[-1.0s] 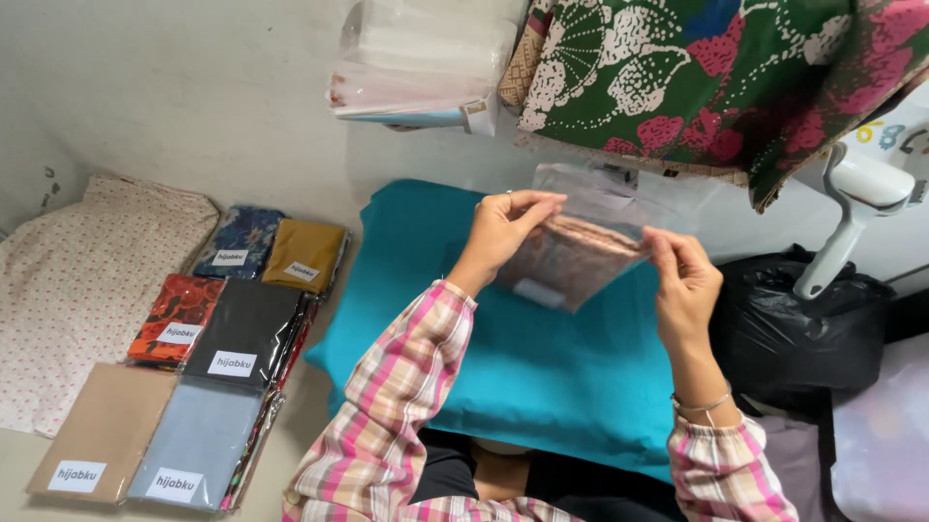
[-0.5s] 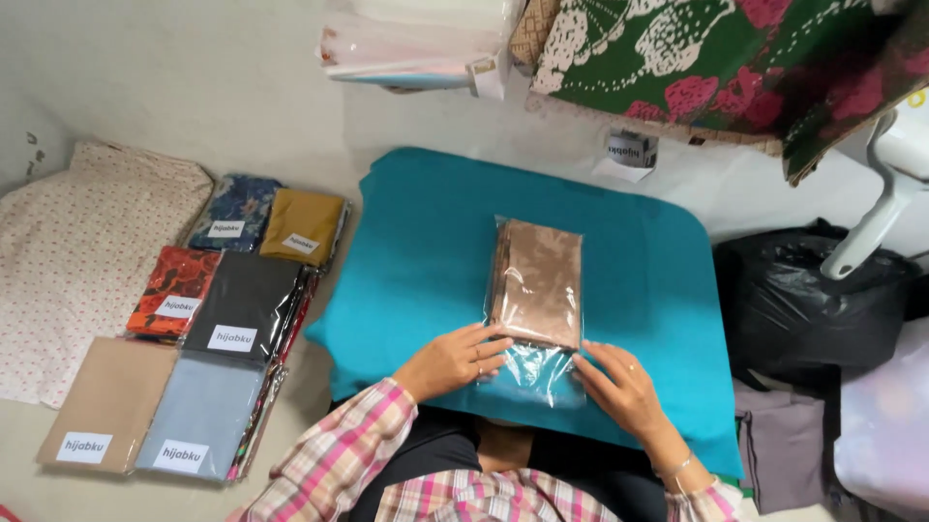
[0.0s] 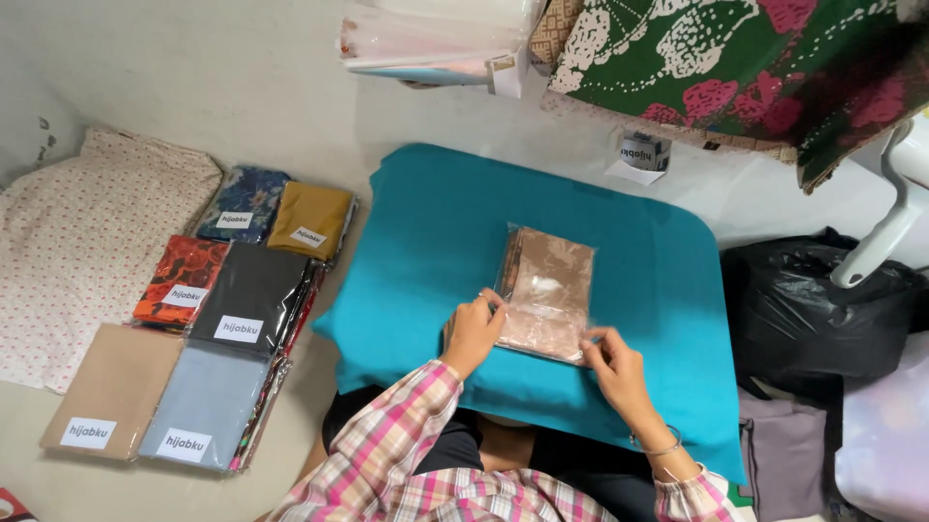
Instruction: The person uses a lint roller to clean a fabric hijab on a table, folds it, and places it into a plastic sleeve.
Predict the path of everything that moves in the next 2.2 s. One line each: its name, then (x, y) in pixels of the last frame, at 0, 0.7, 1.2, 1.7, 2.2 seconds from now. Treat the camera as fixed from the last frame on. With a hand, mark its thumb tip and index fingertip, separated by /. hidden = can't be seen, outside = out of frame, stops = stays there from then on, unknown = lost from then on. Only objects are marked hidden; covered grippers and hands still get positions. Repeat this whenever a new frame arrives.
left hand: (507, 311)/(498, 317) (542, 299)/(543, 265) (557, 300)/(538, 257) (513, 303)/(512, 283) (503, 302)/(524, 296)
right hand: (587, 344)/(583, 338) (525, 281)/(527, 243) (525, 273)/(527, 237) (523, 269)/(526, 241) (553, 355)/(549, 334)

